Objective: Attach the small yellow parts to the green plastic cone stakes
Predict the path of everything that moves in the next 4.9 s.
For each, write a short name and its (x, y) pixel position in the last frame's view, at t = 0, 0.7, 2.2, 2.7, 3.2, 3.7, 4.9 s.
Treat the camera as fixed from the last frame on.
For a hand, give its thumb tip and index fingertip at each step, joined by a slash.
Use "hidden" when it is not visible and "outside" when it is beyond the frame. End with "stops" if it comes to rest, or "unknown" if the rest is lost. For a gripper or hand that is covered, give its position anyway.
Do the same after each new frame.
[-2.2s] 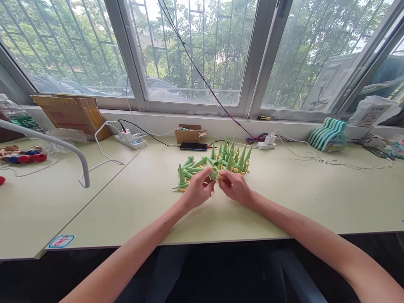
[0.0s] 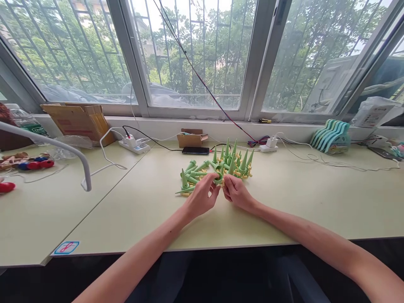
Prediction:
green plastic cone stake: (218, 180) (215, 186) (218, 181) (220, 184) (221, 188) (221, 182) (223, 185)
left hand: (219, 187)/(220, 181) (216, 176)/(212, 192) (218, 175)/(213, 200) (218, 179)/(218, 199) (222, 185)/(213, 194) (224, 187)/(222, 182) (220, 179)/(223, 199)

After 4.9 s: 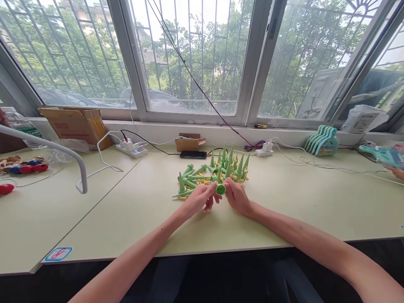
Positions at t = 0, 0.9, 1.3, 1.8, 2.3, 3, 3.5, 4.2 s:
left hand: (217, 183)/(219, 203) (219, 194)/(219, 193) (215, 191)/(223, 187) (214, 178)/(213, 180) (219, 184)/(214, 184) (219, 188)/(217, 188) (217, 179)/(213, 177) (212, 177)/(213, 202)

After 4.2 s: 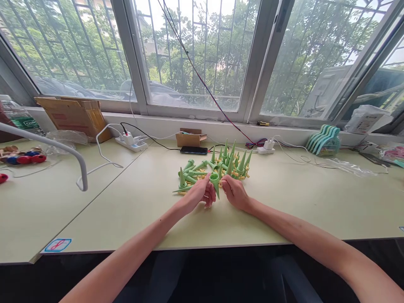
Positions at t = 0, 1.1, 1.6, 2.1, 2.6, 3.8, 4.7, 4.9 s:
green plastic cone stake: (216, 184) (219, 184) (216, 187) (213, 191) (213, 191) (211, 195) stops
left hand: (212, 173)/(213, 198) (218, 176)/(215, 180) (218, 177)/(214, 178) (218, 178)/(213, 181) (218, 175)/(214, 179) (219, 182)/(222, 176) stops

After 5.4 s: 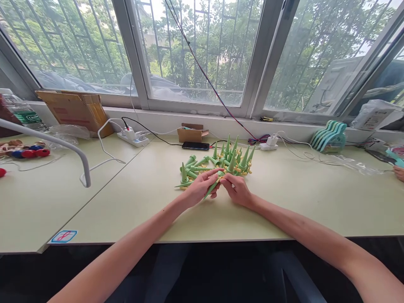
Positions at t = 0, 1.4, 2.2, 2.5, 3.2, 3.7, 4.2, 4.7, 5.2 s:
left hand: (221, 174)/(225, 169) (218, 173)/(218, 170) (213, 178)/(215, 174) (207, 174)/(209, 166) (204, 181)/(209, 180) (204, 182)/(208, 182) (202, 182)/(208, 182) (212, 173)/(214, 175) (218, 174)/(212, 179)
right hand: (223, 181)/(224, 188) (226, 176)/(228, 185) (221, 179)/(221, 183) (220, 180)/(220, 183) (220, 180)/(220, 183) (220, 180)/(219, 183) (220, 180)/(220, 183) (220, 178)/(220, 183) (217, 182)/(216, 181)

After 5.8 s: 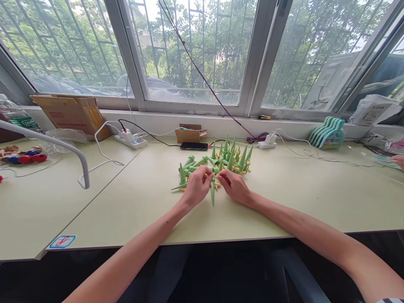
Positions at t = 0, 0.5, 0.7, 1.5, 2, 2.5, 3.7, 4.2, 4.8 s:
left hand: (214, 175)/(211, 179) (213, 182)/(216, 178) (212, 183)/(216, 177) (213, 175)/(213, 176) (213, 175)/(213, 176) (217, 181)/(217, 175) (215, 183)/(216, 175) stops
right hand: (220, 178)/(220, 180) (220, 178)/(220, 179) (220, 178)/(220, 180) (223, 179)/(223, 182) (223, 180)/(222, 183) (221, 179)/(220, 179) (220, 178)/(219, 180) (220, 178)/(227, 186) (220, 178)/(229, 187)

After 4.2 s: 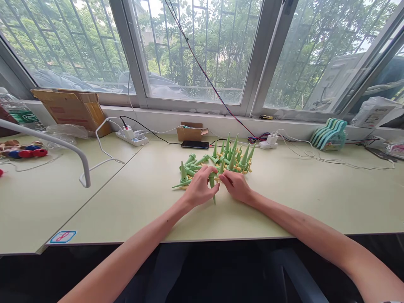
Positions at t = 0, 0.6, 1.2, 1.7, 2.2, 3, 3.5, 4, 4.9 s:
right hand: (221, 177)/(228, 185) (221, 177)/(230, 186) (221, 177)/(230, 185) (221, 177)/(229, 185) (221, 178)/(230, 187) (218, 181)/(218, 182) (219, 179)/(226, 188) stops

